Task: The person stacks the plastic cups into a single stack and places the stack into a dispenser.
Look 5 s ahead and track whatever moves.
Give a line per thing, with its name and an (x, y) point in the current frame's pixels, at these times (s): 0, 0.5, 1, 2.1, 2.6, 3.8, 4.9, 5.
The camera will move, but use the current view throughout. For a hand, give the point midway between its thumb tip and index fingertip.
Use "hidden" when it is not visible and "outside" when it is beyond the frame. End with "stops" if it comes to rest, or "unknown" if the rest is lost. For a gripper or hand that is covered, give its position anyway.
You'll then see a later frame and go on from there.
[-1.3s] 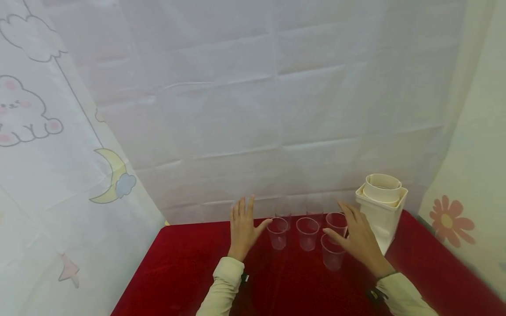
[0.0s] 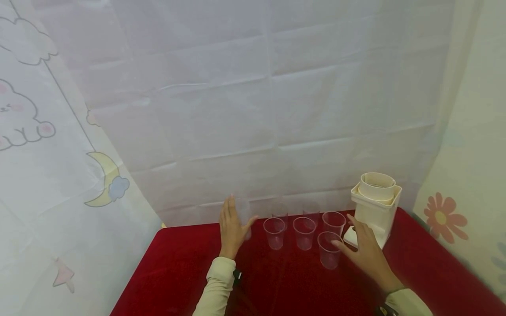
clear plastic cup: (330, 250) (330, 250) (330, 250) (330, 250) (330, 249) (329, 248) (333, 240) (333, 240)
left hand: (249, 208) (242, 210) (239, 213) (246, 209) (247, 210) stops
right hand: (348, 229) (350, 233) (350, 237) (341, 243) (340, 243) (337, 244) (343, 236) (343, 236)

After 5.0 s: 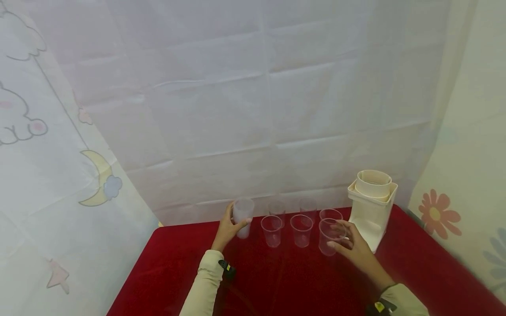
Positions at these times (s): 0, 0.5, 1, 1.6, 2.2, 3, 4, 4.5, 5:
clear plastic cup: (330, 237) (330, 229) (326, 222) (322, 214) (315, 208) (309, 203) (301, 199) (298, 197) (294, 197)
right hand: (340, 233) (341, 225) (337, 218) (333, 210) (326, 205) (318, 199) (312, 196) (309, 194) (305, 193)

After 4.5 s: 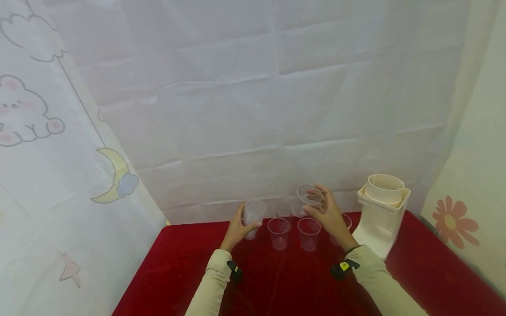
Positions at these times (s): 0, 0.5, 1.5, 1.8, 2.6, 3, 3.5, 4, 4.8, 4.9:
clear plastic cup: (306, 200) (301, 199) (294, 197) (291, 199) (281, 197) (279, 198) (277, 198) (274, 197) (266, 199) (265, 199)
right hand: (317, 197) (313, 196) (304, 194) (301, 194) (290, 194) (289, 194) (286, 195) (283, 194) (274, 195) (274, 196)

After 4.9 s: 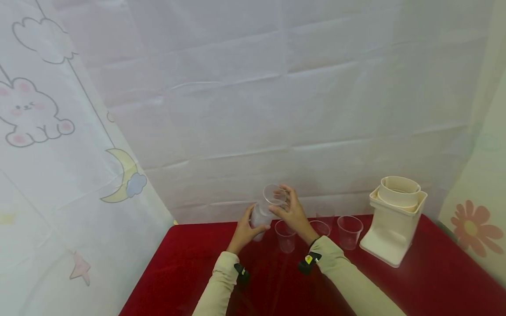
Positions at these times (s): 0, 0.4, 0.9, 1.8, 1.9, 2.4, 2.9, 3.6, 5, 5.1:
clear plastic cup: (272, 201) (271, 202) (269, 204) (268, 207) (268, 208) (266, 210) (265, 212) stops
right hand: (281, 198) (280, 199) (278, 201) (277, 204) (277, 204) (275, 207) (274, 209) (273, 211) (277, 209) (278, 208)

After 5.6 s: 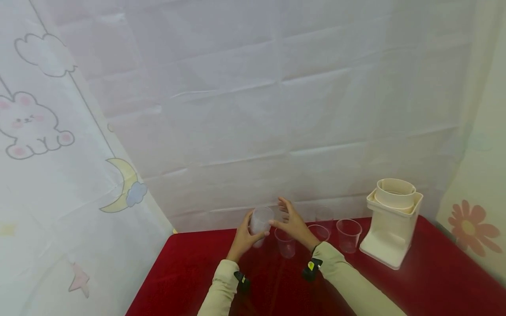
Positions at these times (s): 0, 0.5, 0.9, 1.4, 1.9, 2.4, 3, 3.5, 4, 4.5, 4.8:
right hand: (280, 210) (283, 208) (286, 208) (288, 208) (291, 207) (294, 207) (298, 206) (304, 205) (310, 205) (317, 204) (323, 204)

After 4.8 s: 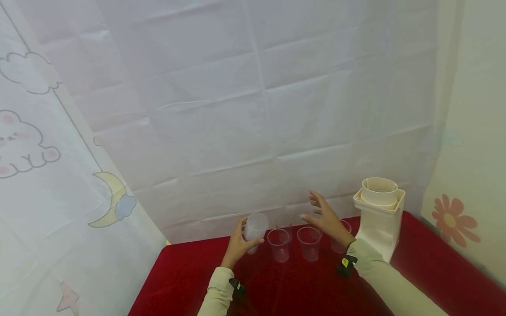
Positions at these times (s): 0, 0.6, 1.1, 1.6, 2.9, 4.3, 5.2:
right hand: (312, 205) (317, 206) (321, 206) (325, 206) (339, 213) (345, 226) (345, 228)

